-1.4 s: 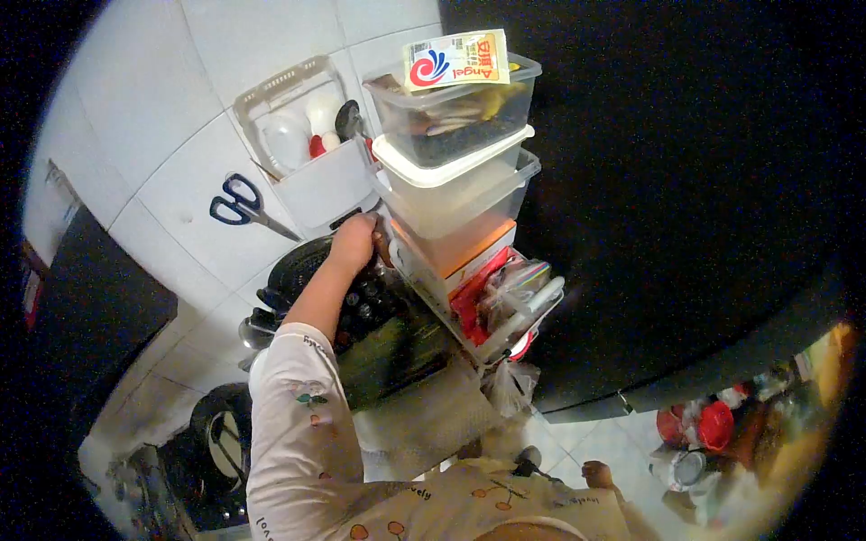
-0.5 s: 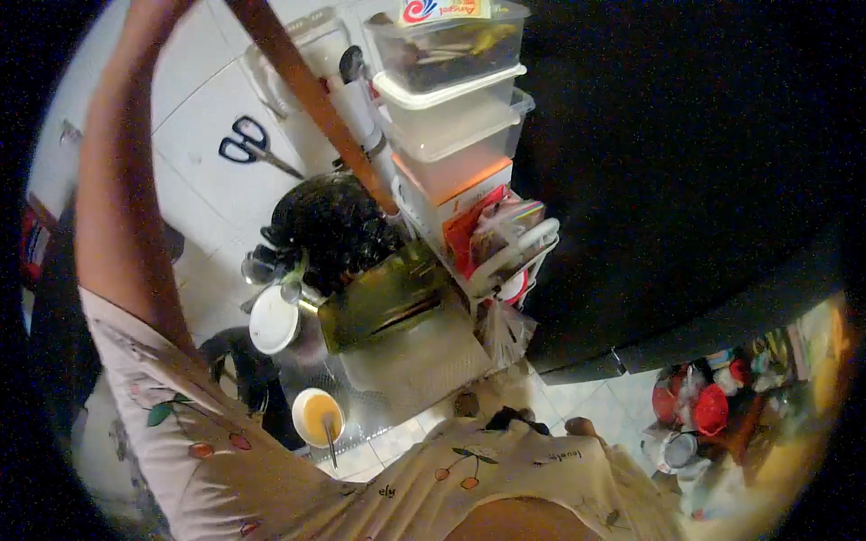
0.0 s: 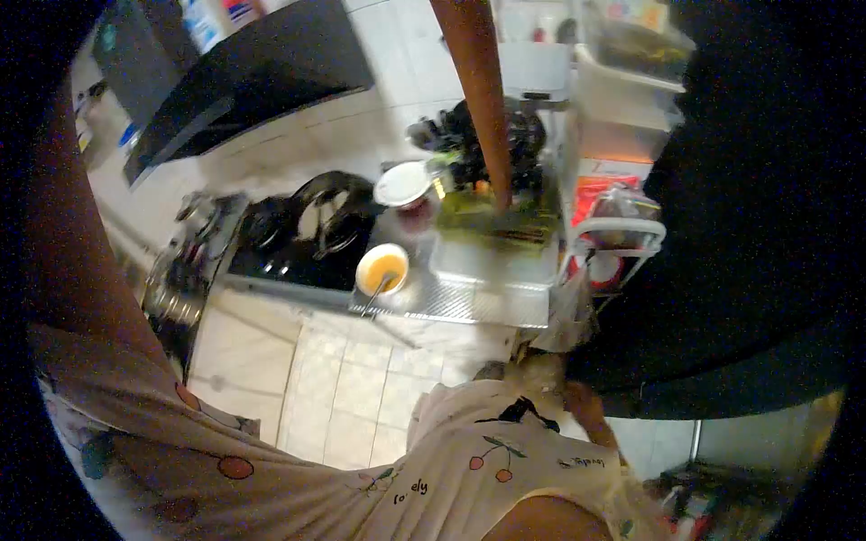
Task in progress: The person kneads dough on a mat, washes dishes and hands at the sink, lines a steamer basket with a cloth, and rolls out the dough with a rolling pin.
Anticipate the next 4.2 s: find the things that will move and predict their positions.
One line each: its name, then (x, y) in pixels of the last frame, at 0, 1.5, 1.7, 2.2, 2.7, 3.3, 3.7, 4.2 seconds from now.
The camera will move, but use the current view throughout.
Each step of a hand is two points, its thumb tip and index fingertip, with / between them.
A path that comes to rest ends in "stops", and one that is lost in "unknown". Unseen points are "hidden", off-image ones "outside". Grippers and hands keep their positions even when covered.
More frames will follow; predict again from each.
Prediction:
long wooden rolling pin: (487, 115) hidden outside outside (163, 532) (159, 513) stops
right hand: (566, 398)/(568, 387) outside outside outside (161, 514)/(157, 508) (154, 491)/(147, 482) stops

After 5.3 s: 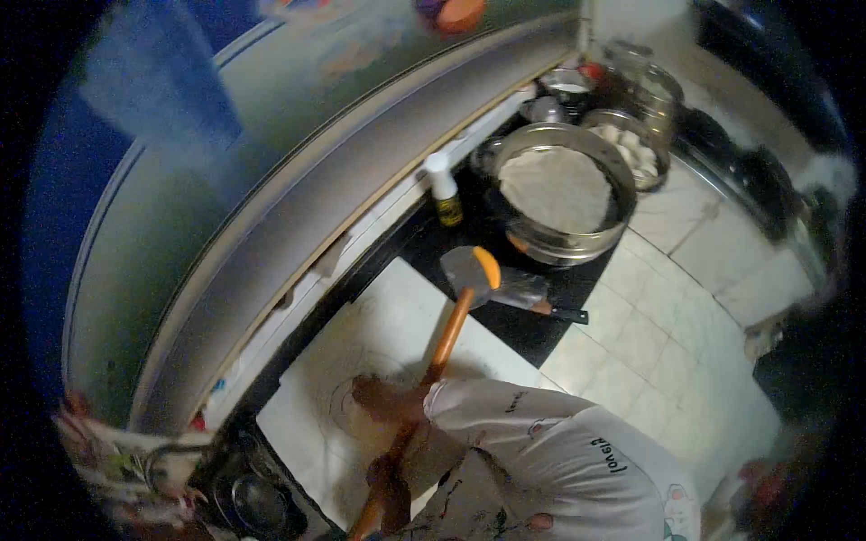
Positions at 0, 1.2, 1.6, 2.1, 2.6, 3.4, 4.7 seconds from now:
long wooden rolling pin: (413, 417) (356, 449) (355, 443) (337, 429) (332, 426) (363, 451) (405, 472)
round piece of dough: (386, 413) (375, 429) (370, 429) (364, 428) (359, 425) (366, 424) (375, 431)
left hand: (396, 470)/(387, 459) (352, 451)/(327, 440) (348, 451)/(317, 445) (328, 439)/(299, 431) (317, 437)/(296, 433) (350, 444)/(316, 442) (412, 487)/(395, 480)
right hand: (366, 415)/(360, 397) (382, 406)/(356, 384) (374, 400)/(356, 380) (344, 381)/(331, 362) (335, 376)/(328, 365) (362, 402)/(347, 384) (347, 425)/(340, 411)

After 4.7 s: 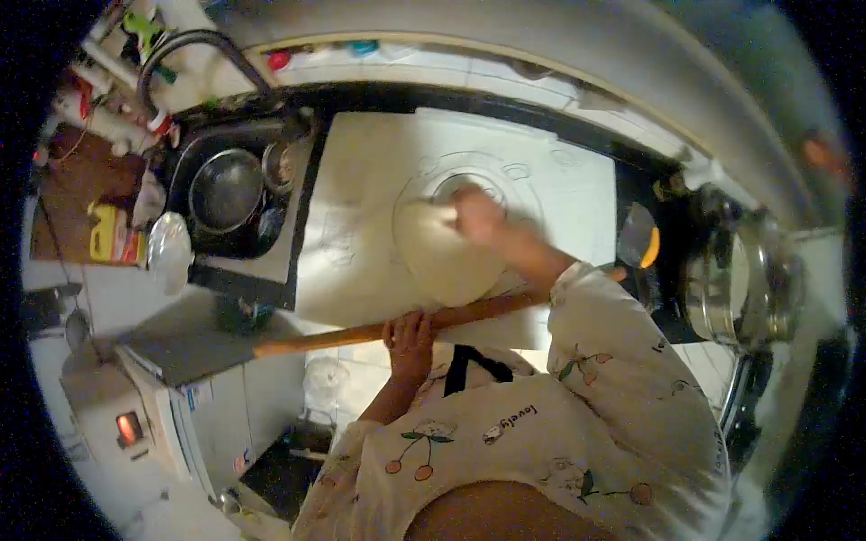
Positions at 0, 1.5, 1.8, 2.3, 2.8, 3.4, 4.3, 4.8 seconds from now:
long wooden rolling pin: (444, 318) (458, 252) (469, 203) (480, 219) (486, 231) (476, 230) (460, 226) (460, 226)
round piece of dough: (451, 252) (479, 229) (486, 225) (483, 231) stops
dough scraper with orange grip: (639, 237) (639, 237) (639, 237) (639, 237) (640, 240) (651, 219) stops
left hand: (431, 336)/(428, 315) (439, 261)/(436, 229) (449, 158)/(432, 123) (447, 212)/(435, 172) (450, 232)/(438, 197) (433, 221)/(419, 195) unknown
right hand: (448, 224)/(454, 206) (533, 245)/(546, 215) (540, 156)/(557, 134) (544, 197)/(559, 171) (636, 275)/(643, 263) (613, 301)/(610, 292) unknown

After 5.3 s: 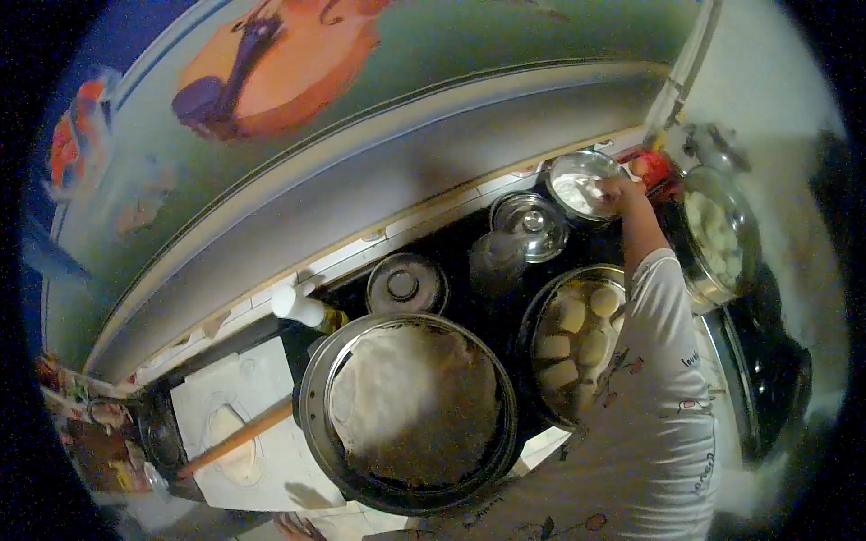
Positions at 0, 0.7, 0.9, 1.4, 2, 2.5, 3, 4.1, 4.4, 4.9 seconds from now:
long wooden rolling pin: (237, 440) (237, 440) (237, 440) (249, 474) (254, 494) (248, 480) (238, 463) (234, 451) (236, 452) (254, 464)
round piece of dough: (233, 444) (233, 444) (233, 444) (233, 444) (232, 443) (227, 444) (222, 446) (227, 445) (259, 439) (234, 439)
left hand: (311, 519)/(276, 515) (273, 504)/(256, 493) (235, 490)/(220, 476) (240, 480)/(240, 474) (246, 500)/(240, 486) (240, 485)/(236, 474) (222, 459)/(200, 446) (212, 451)/(197, 440) (217, 459)/(218, 456) (240, 471)/(239, 465)
right hand: (600, 183)/(603, 182) (348, 260)/(352, 238) (191, 400)/(190, 386) (219, 432)/(212, 427) (244, 453)/(224, 436) (234, 444)/(215, 429) (237, 452)/(219, 431) (226, 424)/(221, 411) (237, 416)/(236, 406) (223, 430)/(213, 420)

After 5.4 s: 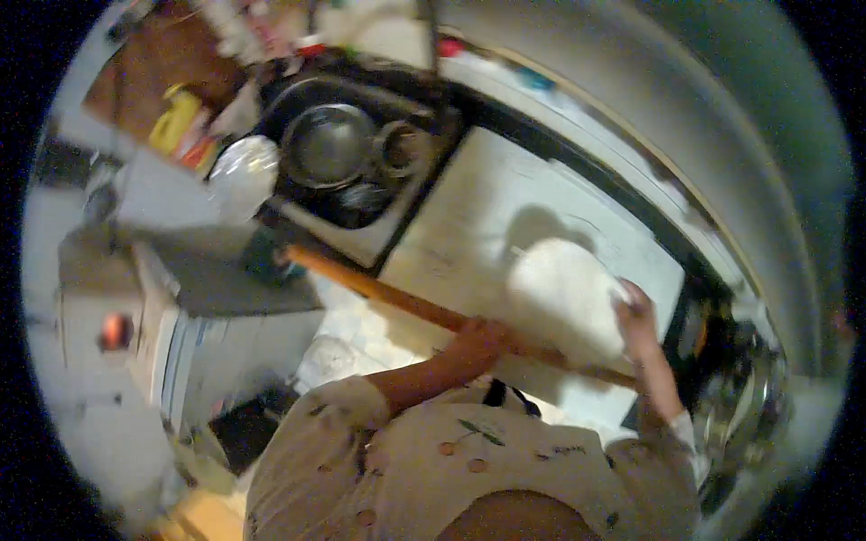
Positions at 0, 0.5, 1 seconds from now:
long wooden rolling pin: (480, 333) (536, 308) (572, 282)
left hand: (505, 346)/(506, 341) (521, 318)/(536, 299) (556, 266)/(565, 227)
right hand: (612, 297)/(615, 282) (603, 342)/(619, 315) (610, 299)/(633, 277)

